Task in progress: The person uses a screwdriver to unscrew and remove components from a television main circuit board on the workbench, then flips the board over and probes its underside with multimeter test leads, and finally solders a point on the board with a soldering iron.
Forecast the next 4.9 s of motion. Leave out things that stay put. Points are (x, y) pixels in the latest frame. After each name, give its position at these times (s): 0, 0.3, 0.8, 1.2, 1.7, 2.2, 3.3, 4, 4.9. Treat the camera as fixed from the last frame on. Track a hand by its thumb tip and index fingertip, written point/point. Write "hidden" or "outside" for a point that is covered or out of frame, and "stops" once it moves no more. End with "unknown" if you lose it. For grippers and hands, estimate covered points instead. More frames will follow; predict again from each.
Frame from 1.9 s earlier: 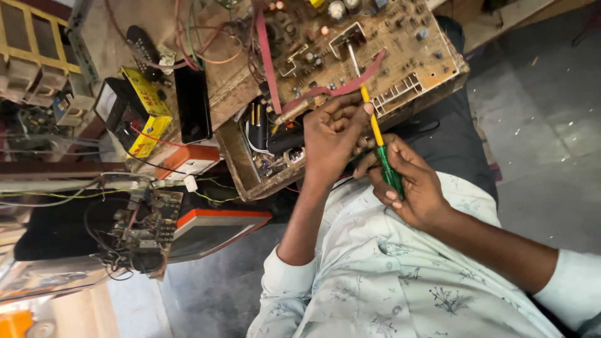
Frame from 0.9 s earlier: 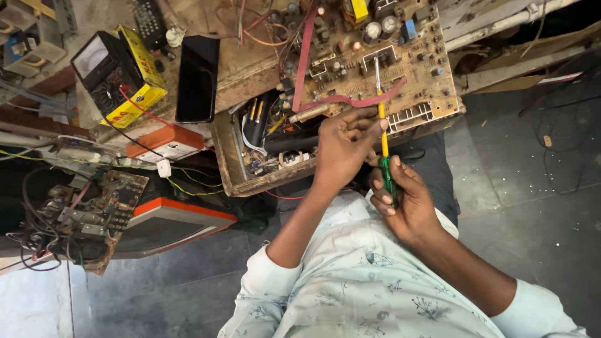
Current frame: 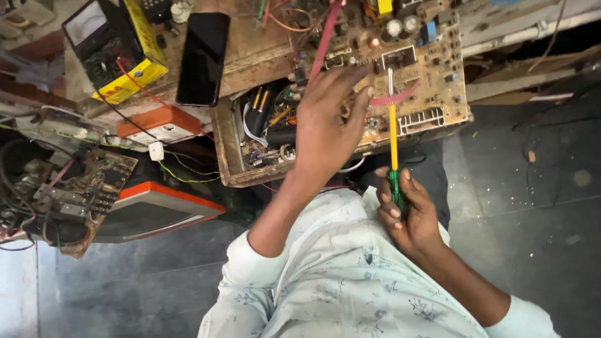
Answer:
yellow screwdriver with green handle: (393, 143) (396, 147) (392, 150) (393, 148) (397, 152) (433, 181) (425, 186) (435, 187) (437, 189)
left hand: (368, 92)/(365, 66) (379, 106)/(382, 80) (372, 99)/(377, 75) (373, 99)/(378, 76) (378, 88)/(379, 73) (392, 133)/(389, 117) (386, 136)/(387, 113) (364, 194)/(366, 181) (376, 150)/(385, 131)
right hand: (409, 172)/(382, 174) (411, 176)/(385, 177) (408, 178)/(383, 183) (410, 176)/(387, 181) (413, 179)/(390, 181) (439, 212)/(445, 194) (438, 218)/(442, 200) (449, 221)/(453, 207) (451, 223)/(454, 205)

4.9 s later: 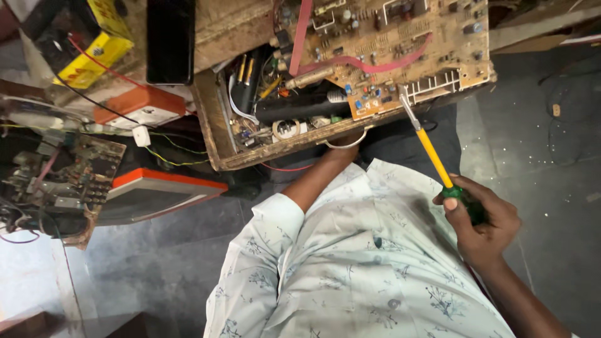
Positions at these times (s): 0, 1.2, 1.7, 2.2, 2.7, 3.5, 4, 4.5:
yellow screwdriver with green handle: (435, 160) (401, 161) (395, 155) (393, 150) (388, 120) (391, 111) (394, 110) (396, 109)
left hand: (369, 116)/(379, 94) (380, 84)/(384, 88) (380, 79)/(381, 86) (385, 85)/(382, 80) (387, 70)/(386, 74) (394, 62)/(390, 67) stops
right hand: (450, 197)/(454, 177) (419, 201)/(410, 182) (411, 198)/(400, 179) (408, 185)/(394, 169) (401, 157)/(383, 146) (405, 146)/(385, 136) (408, 145)/(387, 135) (408, 146)/(394, 140)

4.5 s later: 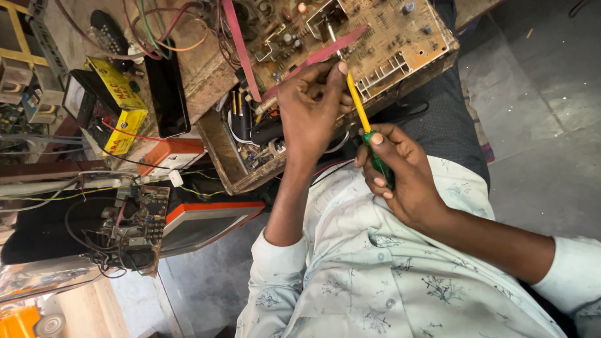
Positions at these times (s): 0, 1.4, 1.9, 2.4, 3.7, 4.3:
yellow screwdriver with green handle: (359, 107) (359, 109) (357, 101) (357, 100) (402, 129) (424, 141)
left hand: (341, 68)/(345, 68) (347, 76)/(342, 69) (347, 72)/(343, 68) (346, 72)/(342, 67) (321, 71)/(316, 51) (341, 41)/(315, 49)
right hand: (379, 140)/(367, 136) (380, 134)/(361, 144) (385, 125)/(354, 139) (385, 124)/(354, 138) (426, 168)/(408, 157) (445, 173)/(430, 158)

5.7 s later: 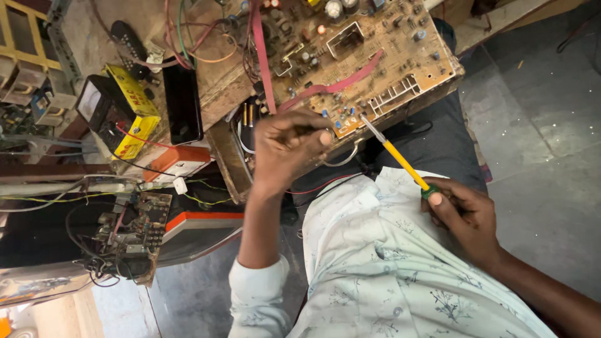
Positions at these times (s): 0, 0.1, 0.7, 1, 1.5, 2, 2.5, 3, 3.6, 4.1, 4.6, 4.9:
yellow screwdriver with green handle: (408, 167) (404, 169) (398, 164) (393, 170) (385, 165) (377, 141) (374, 131) (376, 127) (376, 126) stops
left hand: (326, 136)/(325, 126) (330, 133)/(331, 132) (350, 106)/(354, 104) (352, 103)/(357, 103) (353, 99)/(356, 97) (359, 95)/(359, 96) (358, 87)/(359, 94) (359, 82)/(361, 89) (359, 79)/(359, 86) (368, 99)/(360, 94) (364, 104)/(360, 94) (366, 103)/(359, 94)
right hand: (434, 198)/(422, 182) (430, 199)/(420, 184) (420, 199)/(410, 183) (412, 202)/(400, 189) (405, 192)/(389, 182) (398, 170)/(373, 167) (394, 156)/(367, 154) (396, 150)/(369, 150) (397, 148)/(370, 148) (394, 149)/(376, 156) (396, 146)/(378, 152) (388, 152)/(378, 160)

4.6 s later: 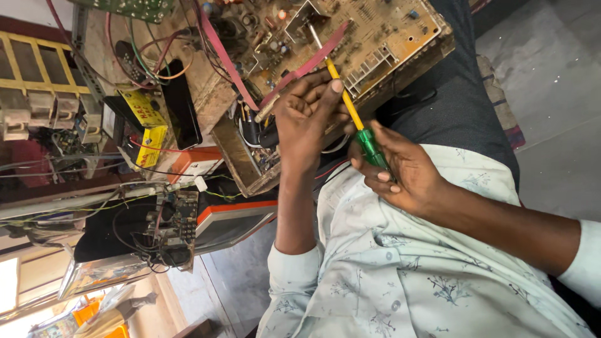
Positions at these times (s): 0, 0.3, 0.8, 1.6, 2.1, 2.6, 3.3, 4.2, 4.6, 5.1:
left hand: (336, 86)/(335, 75) (336, 86)/(334, 74) (337, 90)/(335, 74) (339, 87)/(335, 73) (343, 94)/(335, 74) (287, 66)/(276, 30) (297, 28)/(291, 10) (298, 30)/outside (297, 29)/outside (298, 27)/(289, 2)
right hand: (379, 127)/(360, 135) (369, 134)/(361, 144) (379, 125)/(359, 142) (376, 131)/(364, 142) (384, 126)/(359, 139) (376, 129)/(357, 141) (368, 128)/(354, 123) (352, 139)/(353, 116) (352, 136)/(356, 110) (362, 129)/(348, 114)

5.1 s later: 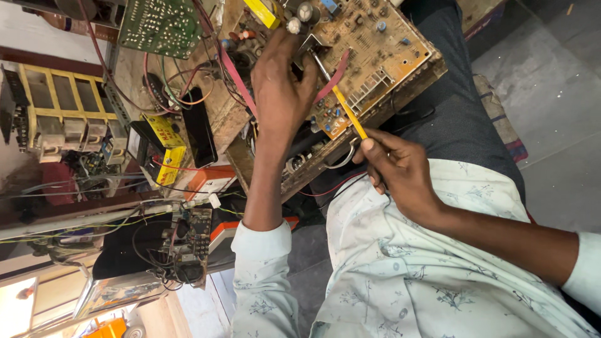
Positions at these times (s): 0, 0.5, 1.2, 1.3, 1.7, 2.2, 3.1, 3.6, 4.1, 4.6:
yellow screwdriver with green handle: (354, 120) (355, 122) (355, 121) (354, 122) (355, 121) (363, 111) (355, 107) (370, 101) (352, 108) (364, 102)
brown television main circuit board: (331, 48) (331, 48) (331, 48) (331, 48) (331, 48) (331, 48) (315, 37) (327, 37) (326, 35) (335, 39)
left hand: (306, 56)/(298, 35) (306, 57)/(302, 44) (305, 58)/(303, 38) (306, 57)/(301, 35) (303, 75)/(284, 49) (347, 107)/(338, 107) (283, 39)/(284, 29) (293, 36)/(294, 26) (303, 39)/(298, 31) (315, 52)/(303, 20)
right hand: (367, 144)/(354, 131) (381, 130)/(366, 142) (370, 143)/(357, 137) (374, 139)/(351, 138) (368, 145)/(355, 132) (384, 123)/(366, 125) (369, 142)/(368, 113) (391, 132)/(380, 109) (364, 135)/(362, 112) (377, 130)/(376, 106)

